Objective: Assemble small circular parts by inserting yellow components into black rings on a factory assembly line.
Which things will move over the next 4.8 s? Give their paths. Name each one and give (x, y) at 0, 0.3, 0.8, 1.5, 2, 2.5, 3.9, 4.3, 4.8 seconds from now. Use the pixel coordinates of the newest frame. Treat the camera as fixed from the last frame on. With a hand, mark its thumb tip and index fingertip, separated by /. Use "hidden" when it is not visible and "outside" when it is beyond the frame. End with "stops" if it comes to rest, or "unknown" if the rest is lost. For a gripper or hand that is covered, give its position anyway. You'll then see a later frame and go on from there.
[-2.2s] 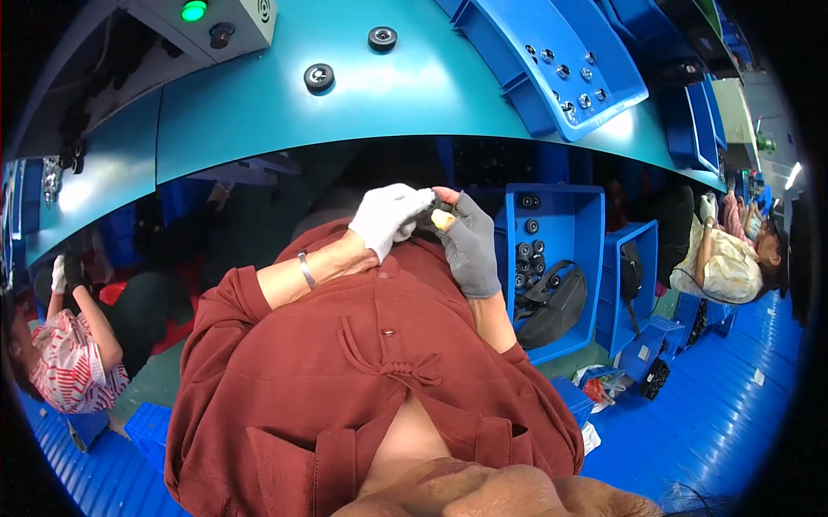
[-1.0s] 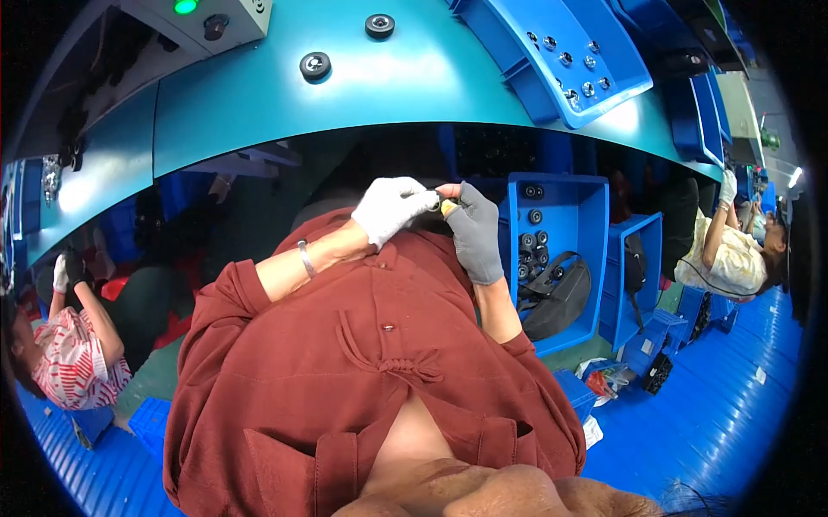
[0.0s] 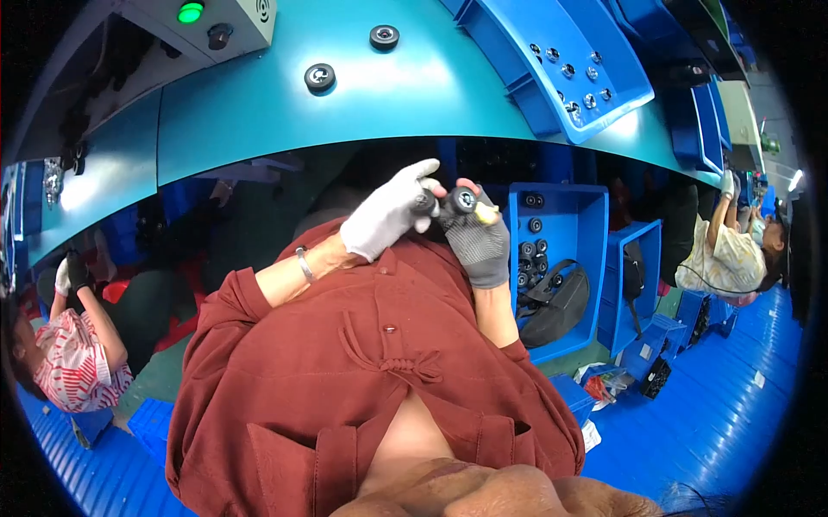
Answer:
black wheel with chrome hub: (422, 202) (422, 195) (430, 196) (424, 199) (428, 204) (426, 206) (424, 200) (429, 195) (392, 97)
left hand: (419, 182)/(437, 166) (428, 215)/(426, 153) (426, 211)/(428, 186) (424, 202)/(421, 198) (425, 206)/(425, 213) (425, 207)/(423, 212) (415, 186)/(417, 200) (418, 200)/(425, 194) (335, 104)/(314, 62)
right hand: (489, 204)/(463, 183) (480, 196)/(464, 186) (439, 208)/(435, 204) (436, 210)/(430, 195) (442, 218)/(433, 206) (441, 218)/(432, 207) (428, 212)/(424, 195) (421, 208)/(422, 176) (391, 99)/(377, 86)

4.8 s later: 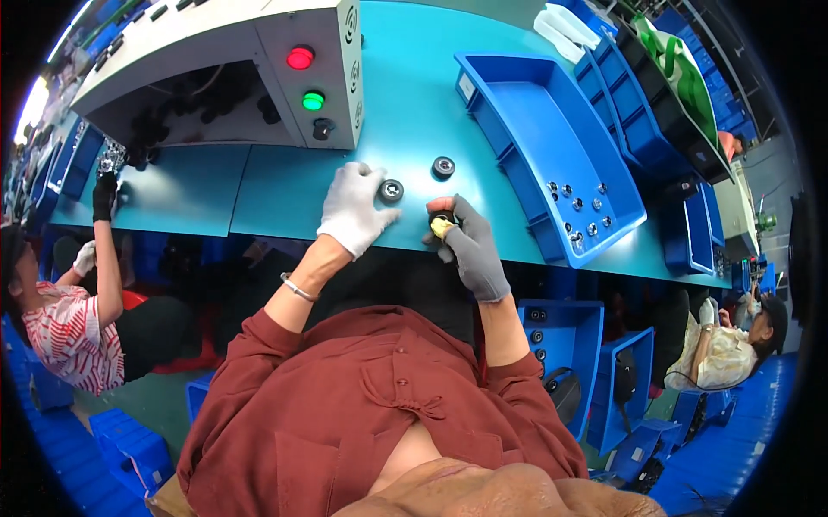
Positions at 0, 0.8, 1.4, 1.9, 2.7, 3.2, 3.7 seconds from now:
black wheel with chrome hub: (391, 191) (441, 274) (436, 315) (431, 316) (446, 313) (457, 323) (541, 293)
black wheel with chrome hub: (444, 167) (444, 167) (444, 167) (444, 167) (444, 167) (449, 185) (476, 298)
left hand: (392, 212)/(383, 172) (439, 274)/(443, 271) (437, 325)/(433, 319) (432, 322)/(433, 320) (440, 327)/(453, 295) (454, 200)/(451, 183) (474, 300)/(481, 293)
right hand: (441, 220)/(431, 207) (451, 285)/(454, 279) (452, 320)/(448, 314) (444, 327)/(440, 323) (448, 326)/(448, 325) (471, 317)/(454, 307) (527, 289)/(540, 287)

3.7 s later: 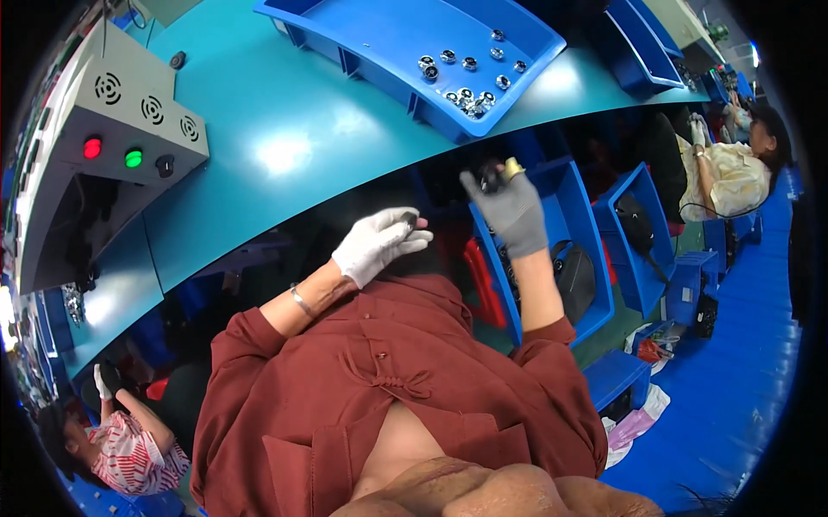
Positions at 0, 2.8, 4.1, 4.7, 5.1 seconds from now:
black wheel with chrome hub: (409, 221) (416, 242) hidden hidden hidden
left hand: (406, 225)/(417, 211) (410, 232)/(412, 235) (149, 186)/(134, 179) (157, 167)/(151, 160) (154, 156)/(146, 151)
right hand: (470, 182)/(486, 173) (422, 253)/(409, 229) (465, 207)/(442, 188) (473, 50)/(468, 49) (459, 59)/(456, 50)

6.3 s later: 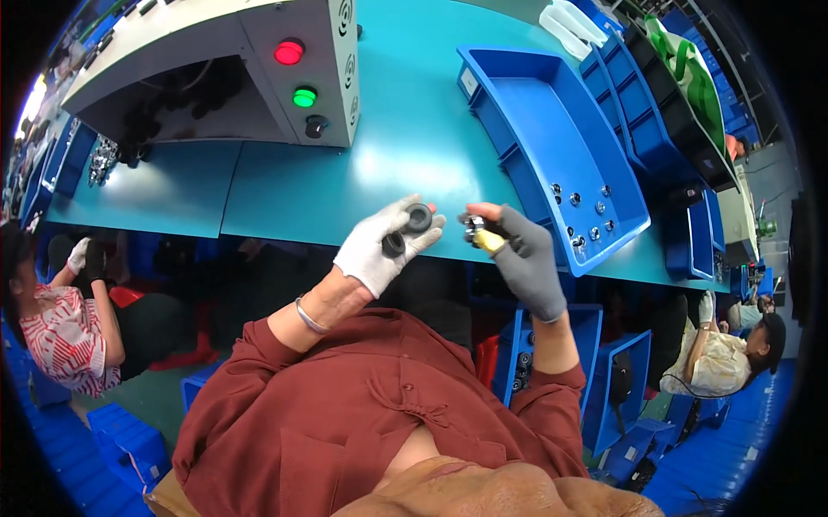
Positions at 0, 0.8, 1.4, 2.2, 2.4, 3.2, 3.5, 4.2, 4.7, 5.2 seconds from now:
black rubber ring: (418, 218) (442, 215) (433, 214) (434, 236) (433, 233) (440, 246) (440, 248) (439, 254) (433, 251) (428, 252)
black rubber ring: (393, 244) (415, 233) (414, 229) (413, 249) (413, 257) (413, 283) (411, 285) (411, 291) hidden hidden
chrome wheel hub: (474, 226) (475, 211) (473, 217) (445, 249) (483, 247) (483, 264) (481, 266) (476, 269) (473, 272) (468, 273)
left hand: (403, 213)/(419, 198) (440, 236)/(438, 194) (439, 233)/(433, 199) (435, 253)/(435, 217) (429, 251)/(433, 217) (436, 255)/(445, 225) (433, 261)/(443, 229) (433, 266)/(443, 235) (435, 272)/(437, 236) (437, 272)/(431, 238)
right hand: (483, 234)/(471, 208) (483, 220)/(472, 196) (482, 230)/(471, 205) (451, 258)/(449, 233) (476, 259)/(481, 232) (492, 273)/(490, 254) (489, 276)/(488, 257) unknown

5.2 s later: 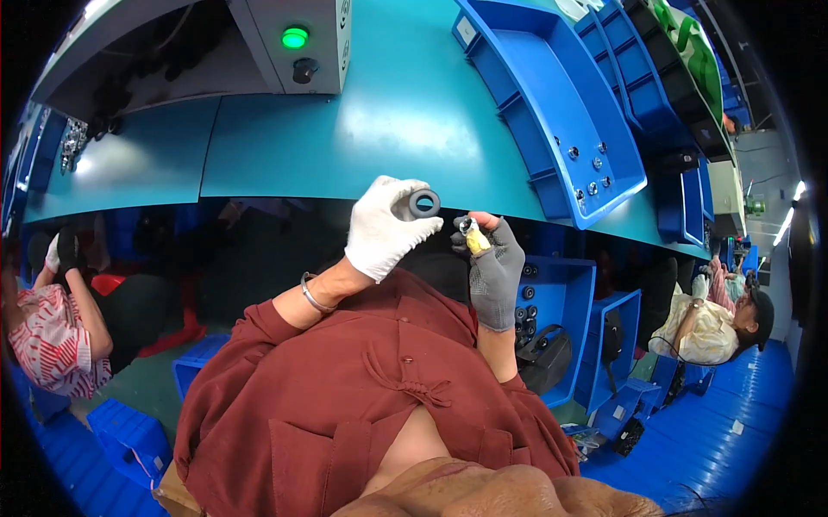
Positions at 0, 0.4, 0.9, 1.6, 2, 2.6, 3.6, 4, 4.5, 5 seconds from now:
black rubber ring: (423, 203) (420, 207) (421, 210) hidden hidden (436, 241) (433, 234) (438, 234) (439, 237) (432, 243)
left hand: (433, 224)/(426, 188) (430, 227)/(423, 191) (432, 230)/(423, 195) (419, 226)/(433, 221) (423, 233)/(421, 235) (438, 251)/(439, 240) (429, 238)/(433, 229) (435, 240)/(437, 232) (435, 240)/(439, 240) (432, 251)/(434, 242)
right hand: (477, 233)/(471, 215) (470, 232)/(465, 214) (468, 235)/(465, 214) (436, 249)/(441, 243) (437, 254)/(442, 232) (444, 254)/(445, 237) (443, 248)/(441, 230) (446, 251)/(444, 233) (443, 255)/(444, 237) (447, 263)/(442, 243)

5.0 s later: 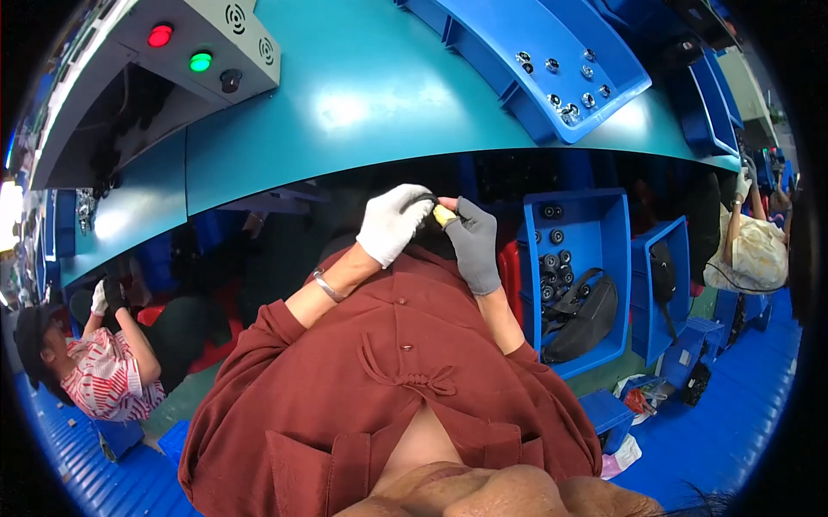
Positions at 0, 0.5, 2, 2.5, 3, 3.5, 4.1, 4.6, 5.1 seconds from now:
black rubber ring: (426, 202) (429, 202) (435, 204) (433, 205) (429, 208) (432, 209) (427, 202) (440, 207) (434, 216)
left hand: (428, 210)/(429, 200) (429, 210)/(432, 208) (427, 199)/(433, 199) (429, 203)/(433, 206) (429, 212)/(430, 211) (425, 209)/(429, 205) (428, 209)/(432, 201) (427, 204)/(435, 211) (417, 193)/(444, 201)

